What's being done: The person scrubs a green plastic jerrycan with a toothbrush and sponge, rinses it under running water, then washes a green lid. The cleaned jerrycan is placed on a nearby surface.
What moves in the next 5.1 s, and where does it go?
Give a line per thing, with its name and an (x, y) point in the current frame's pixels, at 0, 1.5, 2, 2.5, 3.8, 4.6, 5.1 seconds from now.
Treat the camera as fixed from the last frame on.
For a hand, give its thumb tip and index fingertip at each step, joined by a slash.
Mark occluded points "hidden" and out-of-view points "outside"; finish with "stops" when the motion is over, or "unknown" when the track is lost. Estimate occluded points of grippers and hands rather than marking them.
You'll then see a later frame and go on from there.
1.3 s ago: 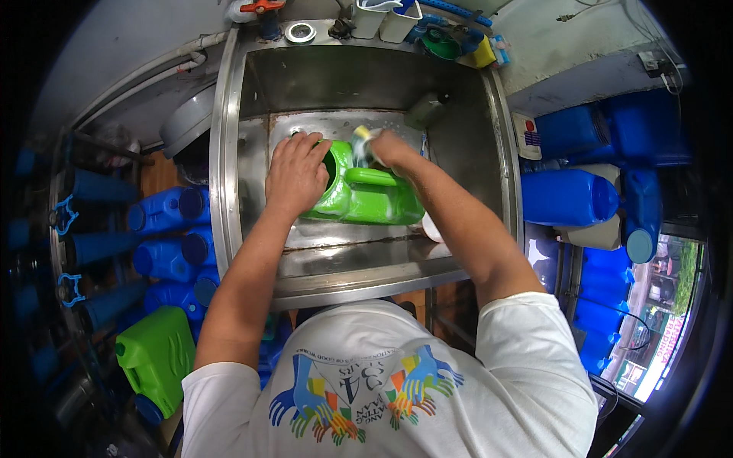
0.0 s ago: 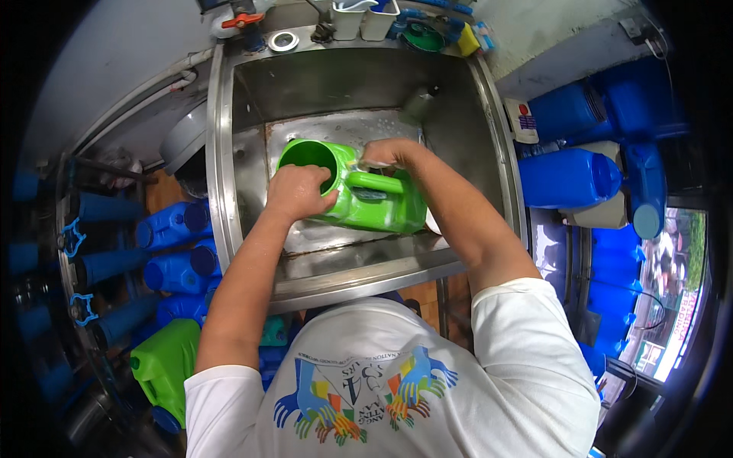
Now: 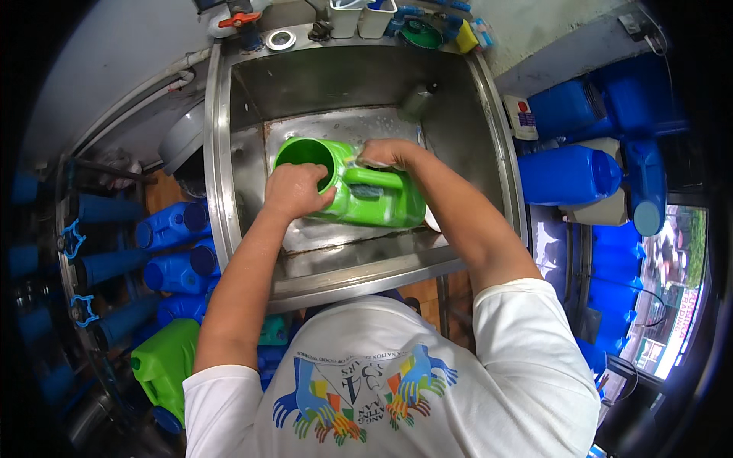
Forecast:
green plastic jerrycan: (356, 191) (363, 178) (360, 176) (366, 168) (370, 160) (344, 156) (321, 155)
yellow sponge: (360, 160) (382, 147) (379, 187) (386, 191) (418, 134) (356, 108) (351, 95)
left hand: (334, 190)/(320, 180) (336, 182)/(322, 177) (341, 179)/(328, 176) (346, 183)/(330, 186) (379, 163)/(355, 158) (319, 177)/(308, 155) (291, 211)/(285, 199)
right hand: (364, 167)/(365, 167) (381, 147)/(388, 144) (375, 180)/(378, 165) (390, 183)/(387, 171) (418, 135)/(415, 128) (362, 108)/(353, 103) (344, 102)/(348, 93)

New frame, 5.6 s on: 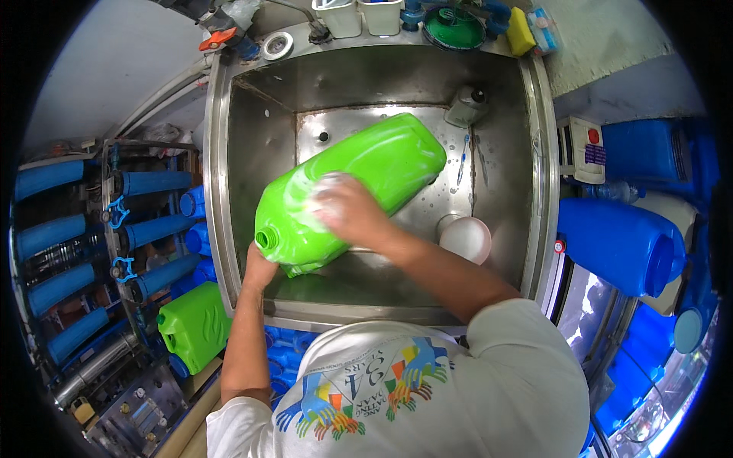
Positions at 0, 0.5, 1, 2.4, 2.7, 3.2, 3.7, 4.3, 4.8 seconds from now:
green plastic jerrycan: (349, 183) (347, 182) (343, 197) (323, 183) (315, 185) (310, 171) (300, 174) (303, 172) (306, 175)
yellow sponge: (322, 197) (281, 218) (388, 112) hidden (354, 216) (391, 186) (427, 186) (392, 149) (406, 196)
left hand: (285, 244)/(283, 231) (284, 237)/(283, 225) (285, 242)/(284, 230) (278, 228)/(298, 211) (271, 222)/(264, 194) (266, 185)/(256, 167) (265, 180)/(250, 165) stops
right hand: (328, 196)/(326, 181) (301, 222)/(297, 209) (378, 120)/(394, 116) (453, 246)/(458, 240) (364, 223)/(367, 203) (372, 169)/(368, 166) (423, 176)/(415, 180) (380, 140)/(385, 137) (399, 196)/(400, 196)

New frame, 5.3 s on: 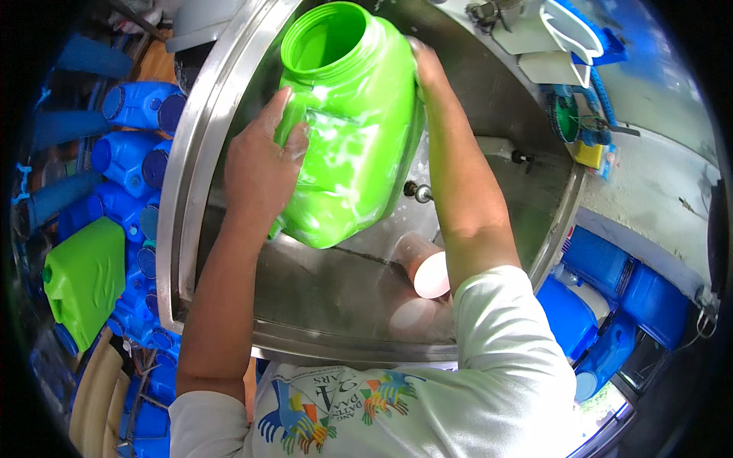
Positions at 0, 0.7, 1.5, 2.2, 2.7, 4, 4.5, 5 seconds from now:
green plastic jerrycan: (349, 132) (349, 152) (398, 180) (400, 187) (383, 194) (384, 192) (413, 207) (420, 209)
yellow sponge: (412, 48) (418, 86) (484, 326) (484, 326) (484, 326) (484, 326) hidden hidden
left hand: (304, 128)/(284, 93) (324, 143)/(312, 100) (419, 205)/(415, 157) outside (499, 53)/(482, 59) (400, 213)/(391, 206) (447, 87)/(445, 104) (455, 118)/(461, 95)
right hand: (406, 49)/(393, 55) (399, 95)/(418, 62) (428, 254)/(438, 234) (451, 244)/(461, 233) (429, 193)/(428, 184) (439, 152)/(437, 139) (457, 201)/(485, 164) (480, 137)/(487, 115)

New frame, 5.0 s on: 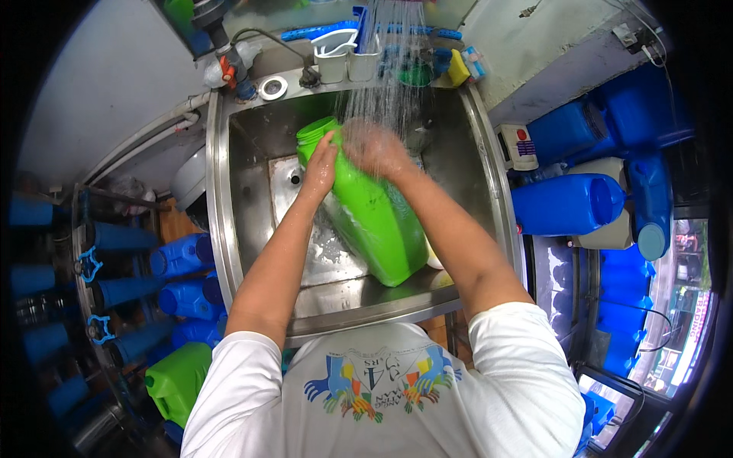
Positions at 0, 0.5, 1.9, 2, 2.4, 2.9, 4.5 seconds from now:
left hand: (333, 145)/(333, 129) (335, 150)/(336, 137) (369, 189)/(331, 135) (369, 189)/(331, 136) (367, 165)/(345, 128) (380, 144)/(364, 132) (370, 193)/(325, 142)
right hand: (346, 143)/(345, 128) (368, 160)/(372, 137) (346, 145)/(359, 127) (345, 149)/(357, 128) (382, 152)/(375, 133) (387, 148)/(389, 134) (336, 151)/(336, 138)

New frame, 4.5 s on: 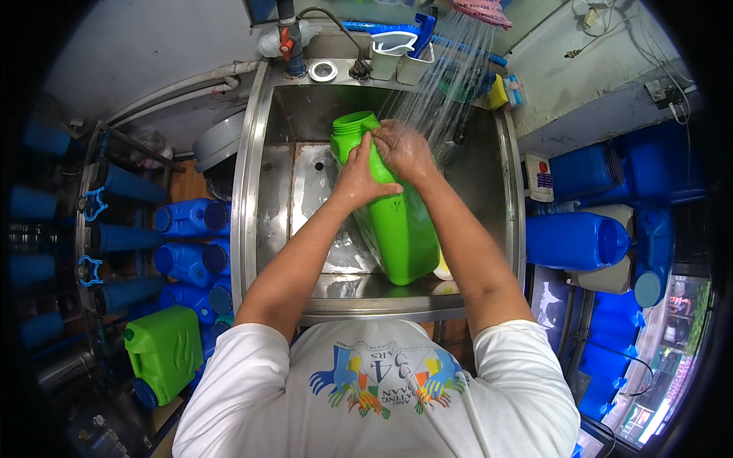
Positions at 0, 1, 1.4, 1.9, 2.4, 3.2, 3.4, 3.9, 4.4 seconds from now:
left hand: (398, 190)/(365, 132) (397, 195)/(375, 141) (396, 187)/(374, 129) (393, 197)/(376, 134) (370, 177)/(348, 143) (402, 152)/(382, 124) (412, 145)/(396, 119) (410, 146)/(403, 128) (411, 145)/(406, 129)
right hand: (375, 142)/(377, 131) (410, 166)/(416, 146) (395, 149)/(410, 126) (382, 128)/(385, 121) (391, 172)/(405, 155) (375, 207)/(390, 188) (389, 196)/(405, 176) (395, 199)/(409, 180) (393, 192)/(408, 175)

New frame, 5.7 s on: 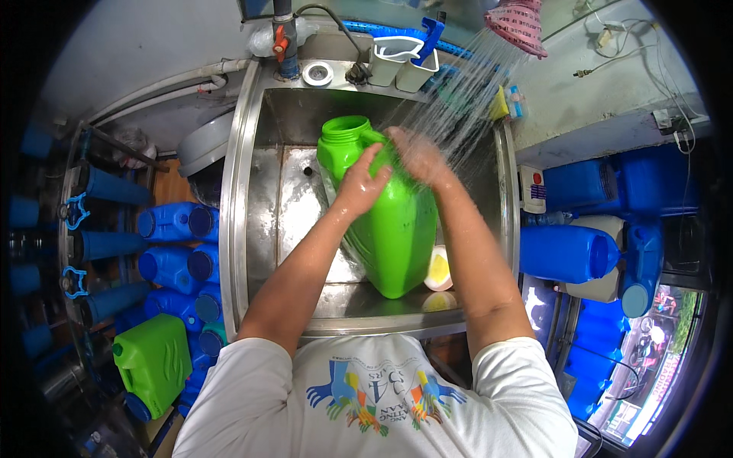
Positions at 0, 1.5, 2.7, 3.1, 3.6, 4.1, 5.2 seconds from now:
green plastic jerrycan: (384, 212) (403, 171) (408, 140) (407, 140) (411, 142) (418, 148) (400, 149)
left hand: (389, 170)/(381, 151) (387, 103)/(372, 77) (464, 111)/(439, 38) (464, 110)/(443, 24) (468, 106)/(436, 17) (447, 98)/(426, 33) (455, 109)/(455, 42)
right hand: (388, 149)/(387, 134) (422, 233)/(420, 230) (396, 200)/(391, 201) (400, 201)/(395, 204) (404, 203)/(399, 205) (413, 206)/(409, 206) (403, 209)/(401, 206)

